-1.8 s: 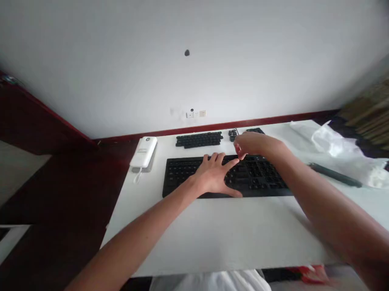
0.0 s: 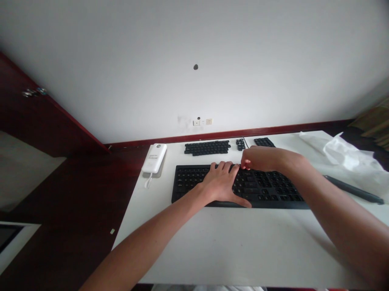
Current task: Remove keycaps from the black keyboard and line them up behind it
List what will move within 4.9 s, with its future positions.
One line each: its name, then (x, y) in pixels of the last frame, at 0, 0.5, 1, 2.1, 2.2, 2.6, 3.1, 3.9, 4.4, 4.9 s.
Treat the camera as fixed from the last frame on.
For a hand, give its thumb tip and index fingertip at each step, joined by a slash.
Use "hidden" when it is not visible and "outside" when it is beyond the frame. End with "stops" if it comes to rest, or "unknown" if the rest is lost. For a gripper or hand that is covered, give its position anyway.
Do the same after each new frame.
small black keycap: hidden hidden (186, 153) (188, 153) (188, 154) (184, 159) (180, 181) (181, 184) stops
left hand: (255, 209)/(241, 166) (240, 186)/(238, 163) (183, 149)/(183, 150) (187, 154)/(187, 154) (187, 155)/(187, 155) (181, 160)/(182, 161) (178, 182)/(179, 183) (180, 183)/(181, 183) (179, 185)/(181, 185) (179, 186)/(181, 188)

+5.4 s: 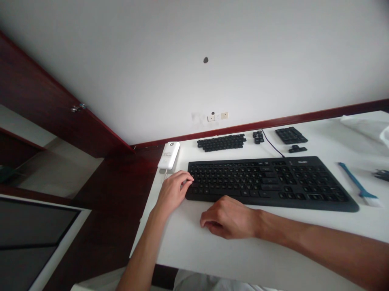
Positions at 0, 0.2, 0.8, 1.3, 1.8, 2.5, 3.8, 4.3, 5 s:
left hand: (190, 181)/(194, 183) (190, 180)/(194, 182) (190, 181)/(194, 183) (186, 175)/(190, 174) (195, 143)/(197, 141) (202, 155)/(203, 156) (191, 179)/(194, 177) stops

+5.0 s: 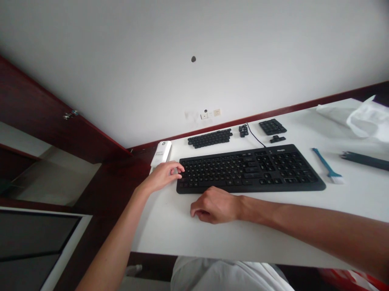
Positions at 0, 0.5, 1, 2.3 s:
left hand: (180, 176)/(183, 173) (173, 143)/(175, 141) (186, 154)/(189, 149) (189, 198)/(188, 182)

